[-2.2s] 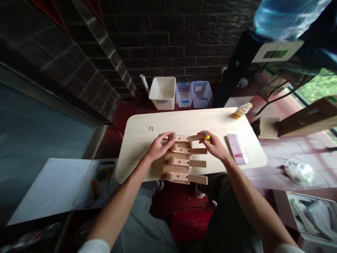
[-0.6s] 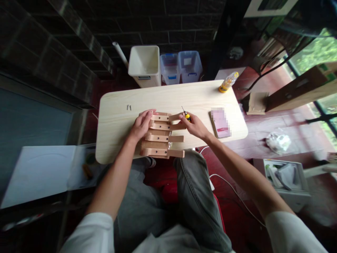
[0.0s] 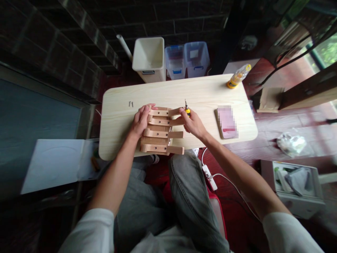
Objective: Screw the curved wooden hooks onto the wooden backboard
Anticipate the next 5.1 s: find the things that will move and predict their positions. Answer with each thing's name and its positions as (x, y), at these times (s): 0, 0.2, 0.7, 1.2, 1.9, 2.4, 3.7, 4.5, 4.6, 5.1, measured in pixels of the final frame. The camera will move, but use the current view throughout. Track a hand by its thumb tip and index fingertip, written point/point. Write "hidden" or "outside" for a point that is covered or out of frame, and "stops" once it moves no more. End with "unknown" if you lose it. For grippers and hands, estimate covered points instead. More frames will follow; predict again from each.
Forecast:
backboard with curved wooden hooks: (159, 131) (158, 130) (157, 131) (156, 133) (154, 133) (155, 132) (158, 143) (159, 145) stops
yellow and black screwdriver: (187, 112) (186, 110) (186, 110) (186, 109) (187, 111) (186, 110) (188, 120) (190, 122) (190, 121) (193, 121)
left hand: (146, 108)/(155, 106) (145, 108)/(153, 106) (145, 109)/(153, 107) (143, 109)/(152, 108) (141, 110)/(152, 108) (142, 109)/(150, 108) (144, 118)/(153, 114) (145, 120)/(152, 116) (145, 120)/(152, 116) (143, 122)/(151, 116)

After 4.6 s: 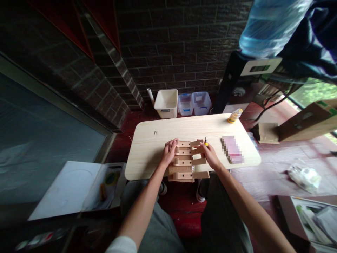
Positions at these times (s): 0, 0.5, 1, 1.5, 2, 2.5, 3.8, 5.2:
yellow and black screwdriver: (206, 143) (208, 143) (220, 142) (205, 136) stops
left hand: (175, 142)/(178, 140) (174, 143)/(177, 140) (170, 152)/(170, 146) (172, 151)/(171, 142) (173, 145)/(174, 139) (174, 145)/(176, 139) stops
right hand: (201, 144)/(198, 146) (204, 143)/(200, 140) (216, 141)/(210, 139) (198, 138)/(197, 132) (195, 137)/(195, 133) (196, 139)/(197, 136) stops

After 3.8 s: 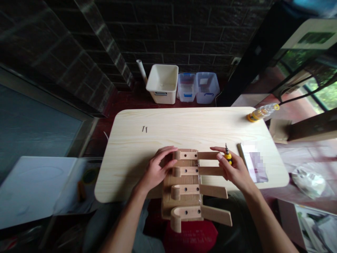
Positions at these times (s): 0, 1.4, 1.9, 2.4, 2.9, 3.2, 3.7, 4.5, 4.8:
yellow and black screwdriver: (227, 156) (228, 157) (229, 157) (229, 157) (235, 152) (244, 149) (247, 147) (228, 130) (217, 134)
small dark screw: (143, 129) (143, 129) (143, 129) (143, 129) (143, 129) hidden hidden (188, 147) (194, 147)
left hand: (174, 161)/(177, 150) (176, 163)/(178, 152) (176, 163)/(178, 152) (175, 163)/(177, 151) (166, 162)/(166, 145) (144, 128)/(142, 124) (141, 126)/(142, 122) (188, 149)/(190, 145) (193, 152)/(195, 149)
right hand: (218, 156)/(212, 147) (221, 159)/(213, 151) (223, 158)/(213, 151) (223, 159)/(213, 150) (234, 155)/(220, 148) (247, 153)/(229, 146) (253, 152)/(233, 147) (223, 130)/(219, 128) (211, 132)/(210, 138)

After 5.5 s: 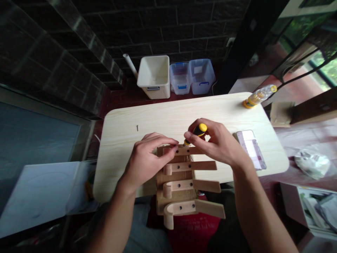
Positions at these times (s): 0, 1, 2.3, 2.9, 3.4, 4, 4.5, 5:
backboard with curved wooden hooks: (178, 183) (182, 181) (169, 185) (161, 187) (163, 188) (168, 182) (174, 180) (173, 180)
yellow and black screwdriver: (196, 134) (197, 133) (185, 144) (186, 149) (178, 147) (199, 136) (203, 136) (199, 138)
small dark screw: (180, 145) (179, 146) (172, 133) hidden hidden hidden hidden hidden
left hand: (175, 149)/(177, 145) (178, 151)/(179, 150) (165, 141)/(166, 133) (163, 160)/(170, 146) (174, 167)/(170, 155) (170, 155)/(173, 146) (173, 156)/(174, 148) (171, 158)/(172, 148)
right hand: (187, 137)/(190, 139) (195, 139)/(191, 138) (179, 143)/(166, 133) (187, 149)/(179, 148) (181, 152)/(177, 150) (196, 138)/(196, 138) (200, 139)/(199, 139) (197, 143)/(197, 142)

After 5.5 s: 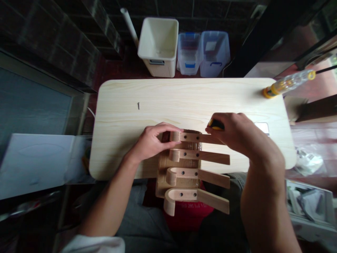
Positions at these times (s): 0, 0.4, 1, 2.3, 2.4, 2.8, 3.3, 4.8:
backboard with curved wooden hooks: (182, 169) (180, 169) (175, 171) (171, 174) (171, 174) stops
yellow and black screwdriver: (215, 125) (217, 121) (196, 134) (192, 139) (192, 139) (191, 140) (191, 139) (188, 142)
right hand: (212, 129)/(212, 129) (212, 123)/(207, 124) (194, 138)/(190, 138) (192, 142)/(188, 139) (192, 143)/(188, 140) (189, 145)/(185, 141) (189, 143)/(189, 143) (188, 146)/(187, 143)

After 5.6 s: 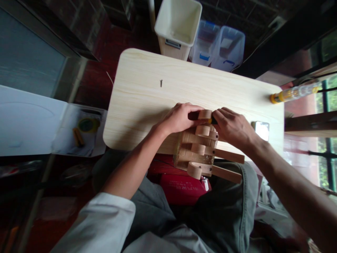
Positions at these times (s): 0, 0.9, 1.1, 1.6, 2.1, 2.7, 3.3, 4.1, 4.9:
yellow and black screwdriver: (212, 120) (255, 111) (237, 112) (240, 109) (240, 111) (241, 110) (232, 117) (227, 114) (232, 119)
left hand: (206, 122)/(206, 115) (207, 123)/(208, 116) (208, 123)/(207, 115) (206, 122)/(207, 115) (208, 124)/(209, 115) (213, 123)/(212, 119) (213, 122)/(209, 119) (213, 123)/(208, 120) (213, 123)/(211, 119)
right hand: (214, 123)/(211, 122) (252, 108)/(243, 104) (231, 114)/(231, 107) (232, 112)/(234, 109) (230, 115)/(230, 111) (231, 117)/(232, 112) (231, 121)/(229, 113) (230, 118)/(228, 113) (233, 121)/(231, 111)

